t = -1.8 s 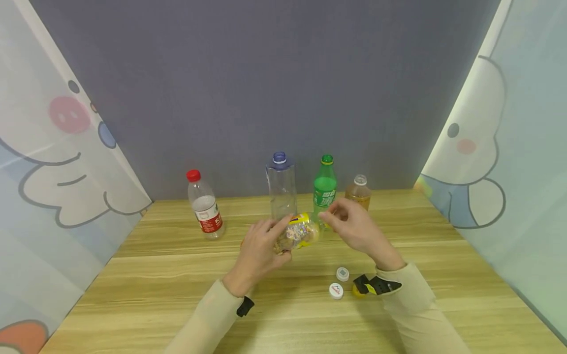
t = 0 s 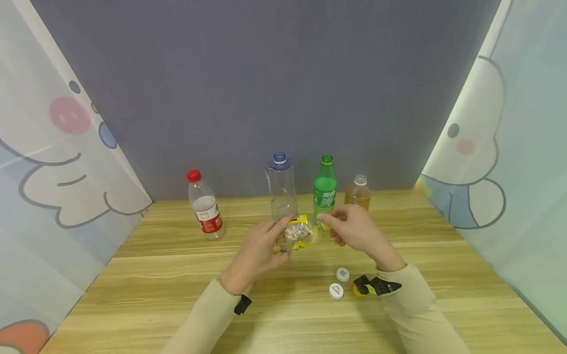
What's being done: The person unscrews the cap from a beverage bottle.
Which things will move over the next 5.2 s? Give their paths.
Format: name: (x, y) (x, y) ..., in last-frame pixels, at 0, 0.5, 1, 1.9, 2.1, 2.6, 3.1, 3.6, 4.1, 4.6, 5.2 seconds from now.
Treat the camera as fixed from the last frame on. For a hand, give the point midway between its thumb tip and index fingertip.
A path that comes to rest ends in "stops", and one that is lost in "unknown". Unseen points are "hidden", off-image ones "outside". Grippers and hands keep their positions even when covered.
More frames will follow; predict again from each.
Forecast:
right hand: (324, 226) (322, 226) (321, 226) (318, 220) (317, 212) (319, 220) (319, 222) (317, 223) (316, 222) (318, 205) (319, 217)

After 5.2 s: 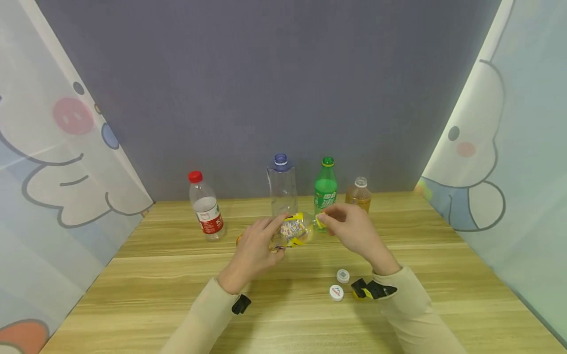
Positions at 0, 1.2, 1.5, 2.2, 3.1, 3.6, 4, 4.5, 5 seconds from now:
yellow-label juice bottle: (283, 232) (283, 232) (283, 231) (284, 232) (283, 231) (282, 227) (278, 220) (271, 210) (263, 208)
yellow bottle cap: (321, 221) (320, 220) (321, 221) (321, 218) (323, 216) (328, 215) (324, 220) (316, 235) (317, 251)
left hand: (284, 236) (283, 235) (283, 235) (282, 236) (282, 235) (278, 232) (273, 225) (267, 217) (261, 214)
right hand: (320, 218) (322, 208) (323, 214) (321, 219) (322, 219) (328, 218) (324, 223) (316, 240) (316, 258)

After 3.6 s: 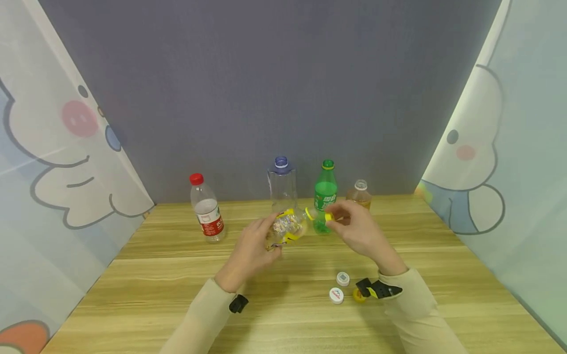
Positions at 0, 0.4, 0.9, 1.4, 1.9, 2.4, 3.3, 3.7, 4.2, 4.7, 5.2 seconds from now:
yellow-label juice bottle: (282, 229) (278, 222) (269, 212) (263, 209) (253, 206) (247, 205) (249, 205) stops
yellow bottle cap: (328, 217) (324, 222) (316, 237) (317, 253) (318, 268) (319, 277) (321, 280) (321, 278) (325, 281) stops
left hand: (278, 234) (273, 227) (268, 219) (261, 216) (250, 212) (244, 208) (245, 205) (246, 205) (248, 207) (242, 211) (216, 207)
right hand: (328, 220) (324, 226) (315, 242) (316, 260) (319, 279) (321, 288) (320, 292) (317, 290) (309, 272) (301, 251) (290, 238)

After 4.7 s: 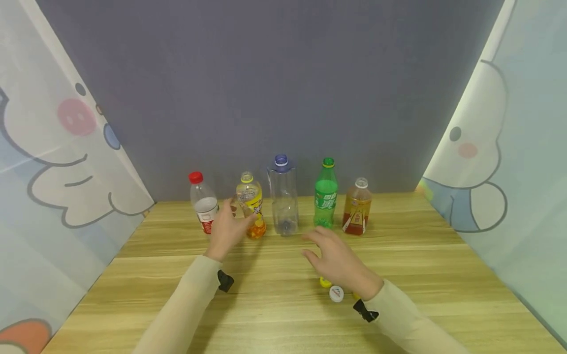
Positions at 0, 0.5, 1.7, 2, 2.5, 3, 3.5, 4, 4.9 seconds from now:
red-and-white-label water bottle: (206, 207) (206, 207) (208, 209) (210, 210) (216, 209) (239, 210) (261, 216) (269, 221) (271, 227)
red bottle cap: (196, 177) (196, 177) (197, 178) (202, 178) (211, 176) (246, 179) (284, 193) (304, 208) (314, 215)
left hand: (242, 209) (216, 206) (202, 203) (206, 204) (216, 204) (241, 207) (263, 215) (271, 222) (279, 228)
right hand: (301, 250) (290, 237) (279, 223) (279, 222) (277, 218) (284, 211) (293, 204) (299, 203) (310, 217)

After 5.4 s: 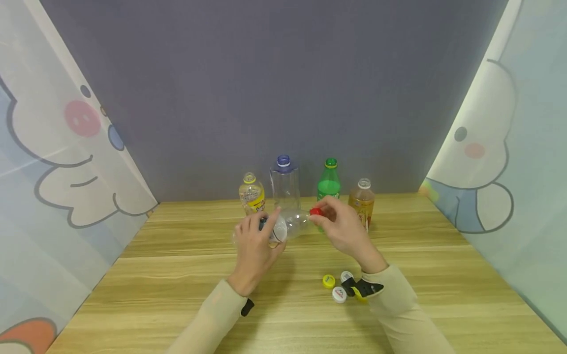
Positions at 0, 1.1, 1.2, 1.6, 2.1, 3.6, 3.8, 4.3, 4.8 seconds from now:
right hand: (311, 219) (314, 206) (316, 206) (316, 217) (312, 217) (316, 217) (314, 219) (315, 221) (319, 218)

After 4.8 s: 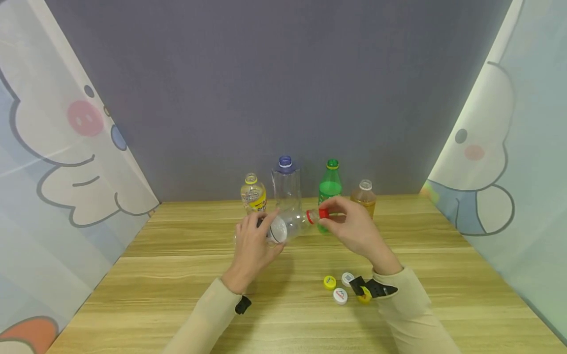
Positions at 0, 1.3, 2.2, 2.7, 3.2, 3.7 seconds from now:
red-and-white-label water bottle: (275, 229) (249, 211) (234, 207) (228, 205) stops
red bottle cap: (323, 213) (311, 235) (307, 261) (307, 275) (307, 283) (307, 285)
left hand: (282, 231) (251, 210) (236, 206) (227, 204) (225, 204) (222, 205)
right hand: (320, 219) (306, 241) (302, 271) (302, 287) (305, 297) (306, 300)

